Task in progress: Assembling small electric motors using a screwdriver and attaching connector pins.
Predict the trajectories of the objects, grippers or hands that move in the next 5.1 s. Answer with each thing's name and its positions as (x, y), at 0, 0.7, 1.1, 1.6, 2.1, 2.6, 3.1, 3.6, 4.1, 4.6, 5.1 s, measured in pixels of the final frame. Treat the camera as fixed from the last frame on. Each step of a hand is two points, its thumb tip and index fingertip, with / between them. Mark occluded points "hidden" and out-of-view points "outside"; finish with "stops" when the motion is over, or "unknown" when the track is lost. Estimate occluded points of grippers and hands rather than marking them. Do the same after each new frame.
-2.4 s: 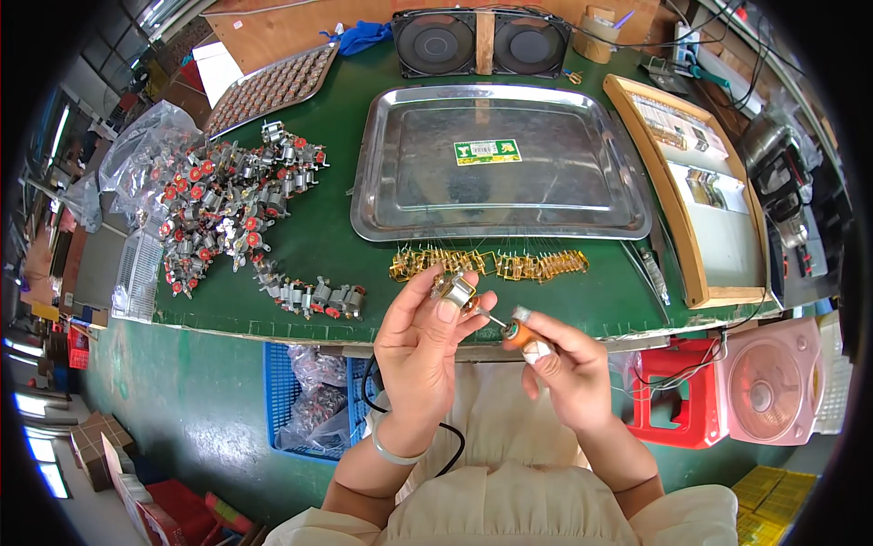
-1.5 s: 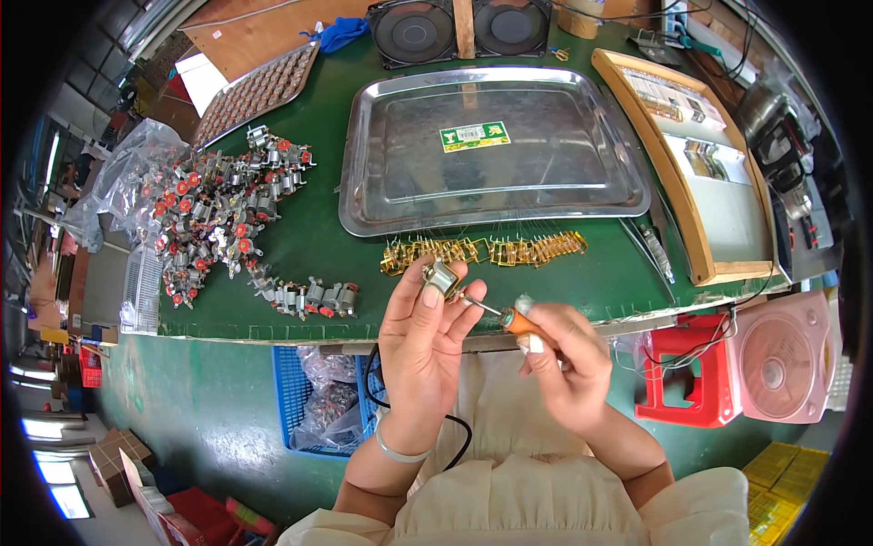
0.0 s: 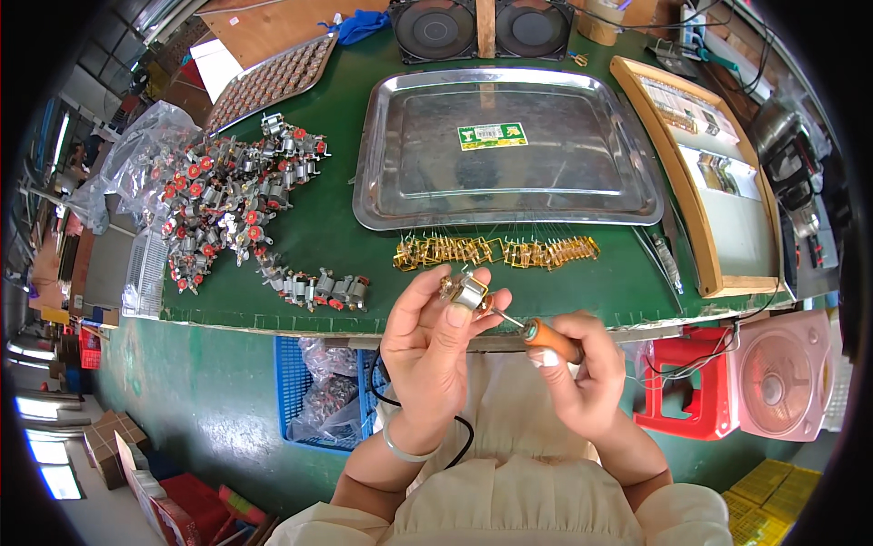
orange-handled screwdriver: (546, 337) (576, 327) (577, 265) (561, 255) (568, 237) (553, 239) (572, 241) (571, 268) (605, 297) (631, 302) (582, 346)
small metal motor with red cap: (468, 292) (473, 287) (517, 301) (517, 304) (521, 303) (520, 302) (524, 302) (519, 303) (529, 310) (536, 312) (545, 295)
left hand: (456, 309)/(440, 260) (459, 303)/(451, 255) (510, 317)/(518, 281) (507, 320)/(515, 287) (507, 318)/(517, 286) (513, 316)/(520, 283) (513, 314)/(521, 283) (510, 314)/(518, 282) (501, 290)/(526, 272) (511, 294)/(537, 275) (527, 303)/(523, 287)
right hand: (557, 350)/(546, 332) (580, 325)/(586, 295) (578, 287)/(601, 197) (572, 270)/(577, 190) (558, 254)/(562, 177) (568, 242)/(556, 172) (565, 245)/(564, 182) (551, 241)/(596, 248) (565, 295)/(552, 280) (591, 296)/(584, 279) (549, 327)/(551, 300)

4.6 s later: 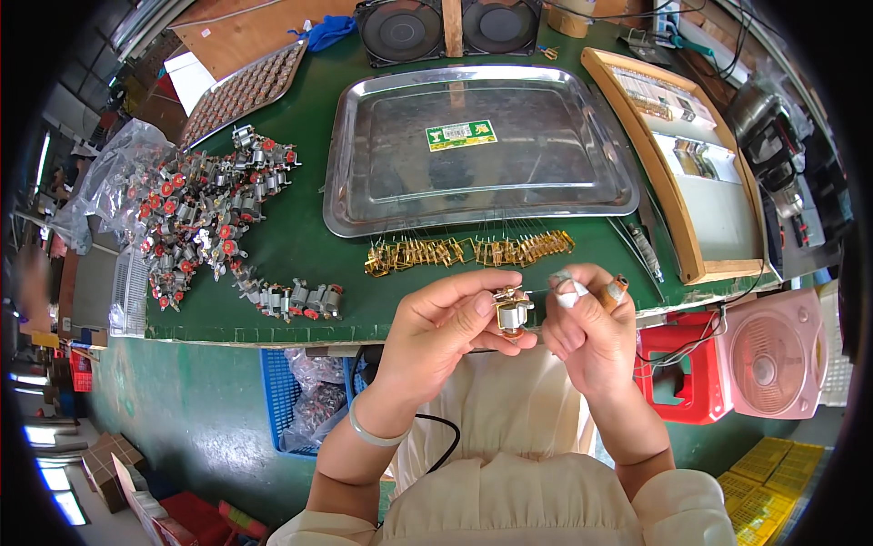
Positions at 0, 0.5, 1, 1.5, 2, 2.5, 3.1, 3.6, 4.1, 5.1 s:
orange-handled screwdriver: (610, 296) (562, 342) (580, 322) (588, 323) (596, 335) (604, 346) (582, 305) (490, 324) (355, 230) hidden
small metal motor with red cap: (511, 311) (521, 293) (521, 291) (525, 290) (507, 280) (512, 282) (488, 280) (413, 272) (338, 206) (366, 204)
metal tweezers: (637, 255) (637, 255) (637, 255) (637, 255) (622, 237) (575, 308) (548, 337) (468, 299) (493, 307) (493, 307)
left hand: (485, 294)/(511, 273) (501, 304)/(497, 288) (499, 296)/(494, 284) (497, 294)/(496, 278) (486, 293)/(489, 284) (493, 297)/(496, 281) (484, 311)/(471, 283) (421, 302)/(391, 261) (314, 316)/(274, 285) (336, 325)/(331, 280)
right hand: (568, 292)/(560, 275) (527, 326)/(527, 298) (530, 326)/(527, 292) (548, 316)/(535, 296) (634, 254)/(640, 235) (583, 324)/(584, 290) (543, 329)/(524, 316) (493, 321)/(487, 290) (369, 221)/(367, 205) (394, 193)/(400, 185)

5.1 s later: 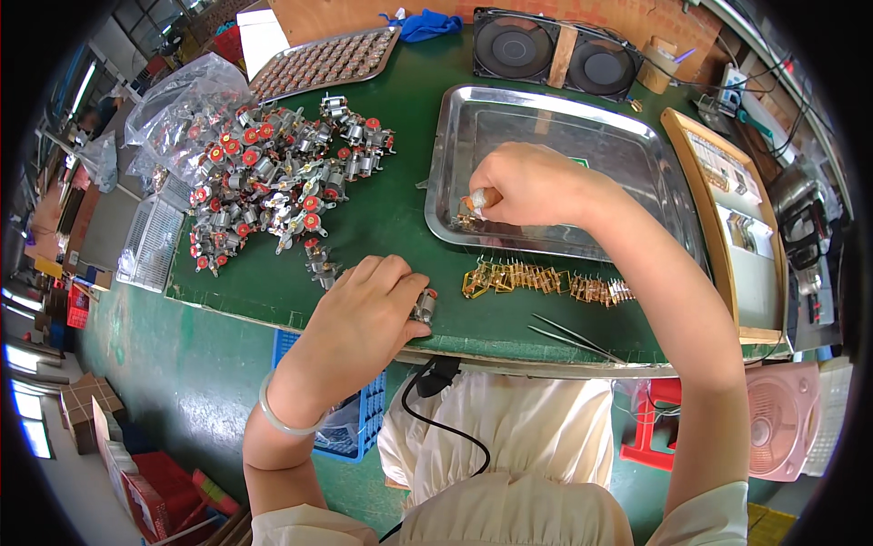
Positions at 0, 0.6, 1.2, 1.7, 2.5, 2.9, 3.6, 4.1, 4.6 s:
orange-handled screwdriver: hidden (527, 315) (571, 331) (607, 304) (618, 298) (584, 357) (656, 319) (660, 323) (677, 328)
small metal motor with red cap: (424, 306) (435, 299) (497, 314) (536, 314) (548, 307) (554, 312) (541, 303) (557, 306) (609, 331)
brass connector frame with pins: hidden hidden hidden hidden hidden hidden (640, 289) (646, 292) (620, 316)
left hand: (418, 331)/(423, 284) (428, 324)/(436, 278) (494, 335)/(502, 291) (518, 312)/(535, 297) (530, 309)/(545, 293) (541, 323)/(545, 291) (521, 296)/(527, 279) (542, 301)/(543, 282) (594, 330)/(594, 310)
right hand: (497, 209)/(504, 203) (519, 308)/(494, 283) (527, 337)/(524, 304) (570, 316)/(567, 292) (578, 307)/(578, 287) (577, 335)/(583, 306) (656, 312)/(656, 272) (649, 312)/(658, 273) (645, 337)/(648, 278)

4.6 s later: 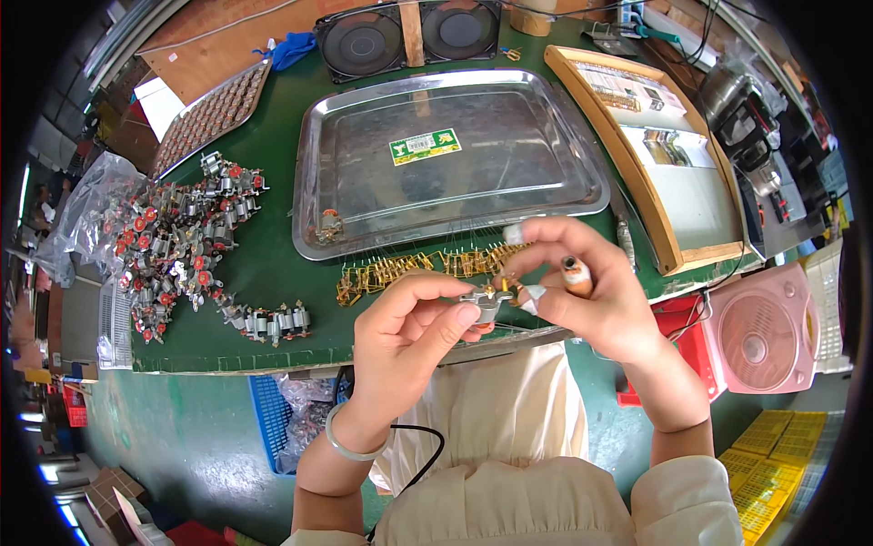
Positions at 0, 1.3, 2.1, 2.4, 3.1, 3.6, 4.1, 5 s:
orange-handled screwdriver: (577, 278) (563, 280) (514, 331) (506, 330) (501, 331) (498, 340) (537, 298) (455, 269)
small metal motor with red cap: (486, 304) (481, 299) (423, 272) (423, 272) (417, 287) (409, 292) (422, 323) (440, 324)
brass connector frame with pins: (501, 284) (484, 288) (430, 269) (431, 271) (419, 281) (410, 286) (424, 319) (441, 322)
left hand: (466, 308)/(464, 286) (467, 305)/(464, 282) (400, 282)/(406, 243) (403, 285)/(403, 244) (405, 309)/(388, 258) (398, 312)/(382, 261) (417, 336)/(412, 298) (434, 341)/(434, 309)
right hand: (537, 299)/(525, 233) (512, 300)/(515, 245) (507, 349)/(507, 307) (499, 339)/(501, 302) (521, 321)/(503, 334) (505, 308)/(490, 342) (538, 311)/(539, 252) (485, 276)/(461, 191)

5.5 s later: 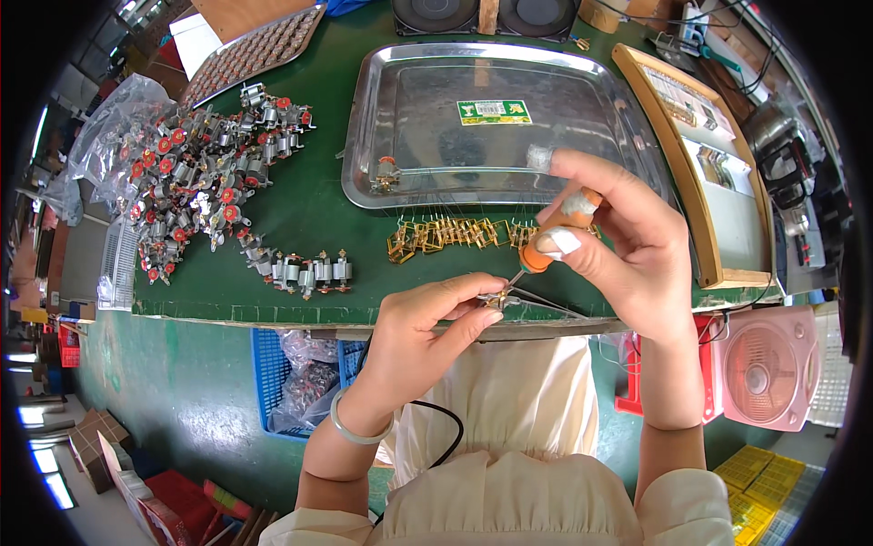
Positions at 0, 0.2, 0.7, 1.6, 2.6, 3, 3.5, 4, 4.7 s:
orange-handled screwdriver: (555, 232) (553, 237) (542, 225) (551, 235) (613, 285) (622, 292) (582, 322) (592, 330) (588, 320)
small metal motor with red cap: (498, 299) (501, 297) (497, 296) (500, 294) (510, 292) (513, 293) (515, 293) (523, 281) (517, 275)
brass connector frame with pins: (498, 298) (501, 296) (497, 294) (500, 293) (498, 292) (499, 293) (506, 289) (512, 277) (506, 271)
left hand: (491, 316)/(496, 281) (493, 313)/(498, 279) (492, 312)/(495, 278) (492, 309)/(496, 277) (476, 272)/(502, 252) (482, 274)/(508, 251) (489, 275)/(499, 259) (503, 283)/(502, 265) (484, 266)/(489, 243)
right hand: (569, 238)/(553, 154) (578, 249)/(548, 160) (563, 224)/(554, 150) (570, 233)/(549, 163) (559, 273)/(545, 250) (575, 273)/(557, 258) (543, 312)/(513, 299) (543, 303)/(528, 273) (534, 312)/(528, 282)

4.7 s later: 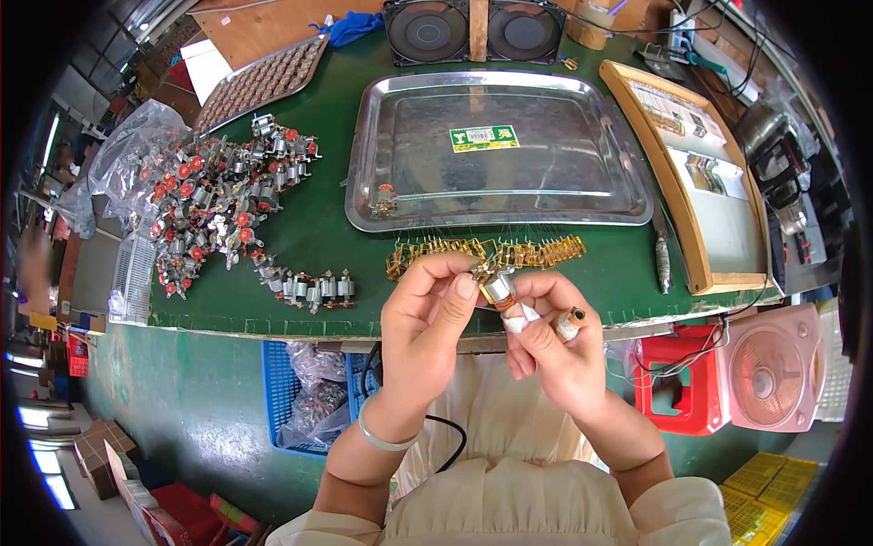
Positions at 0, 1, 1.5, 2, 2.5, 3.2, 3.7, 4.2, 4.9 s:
orange-handled screwdriver: (566, 326) (616, 298) (584, 356) (576, 356) (520, 338) (664, 265) (616, 362) (641, 311) (520, 328)
small metal motor with red cap: (496, 287) (510, 307) (512, 312) (511, 306) (466, 287) (477, 287) (544, 276) (551, 281) (452, 278)
metal tweezers: (534, 315) (534, 315) (534, 315) (534, 315) (534, 315) (534, 315) (534, 315) (534, 315) (489, 303)
grey tape-wrapped hand tool: (662, 262) (662, 262) (662, 262) (662, 262) (662, 262) (659, 247) (600, 319) (601, 327) (653, 269)
brass connector frame with pins: (487, 284) (501, 300) (510, 305) (508, 299) (461, 284) (470, 280) (540, 267) (544, 273) (449, 282)
left hand: (465, 280)/(471, 259) (483, 286)/(500, 281) (488, 300)/(506, 286) (500, 325)/(499, 283) (434, 277)/(448, 263) (449, 278)/(458, 263) (520, 273)/(528, 262) (521, 278)/(530, 262) (419, 283)/(433, 276)
right hand: (514, 320)/(509, 293) (570, 284)/(561, 268) (544, 311)/(548, 293) (543, 307)/(547, 294) (526, 314)/(525, 299) (659, 264)/(677, 252) (590, 330)/(611, 308) (607, 319)/(590, 333) (526, 319)/(532, 300)

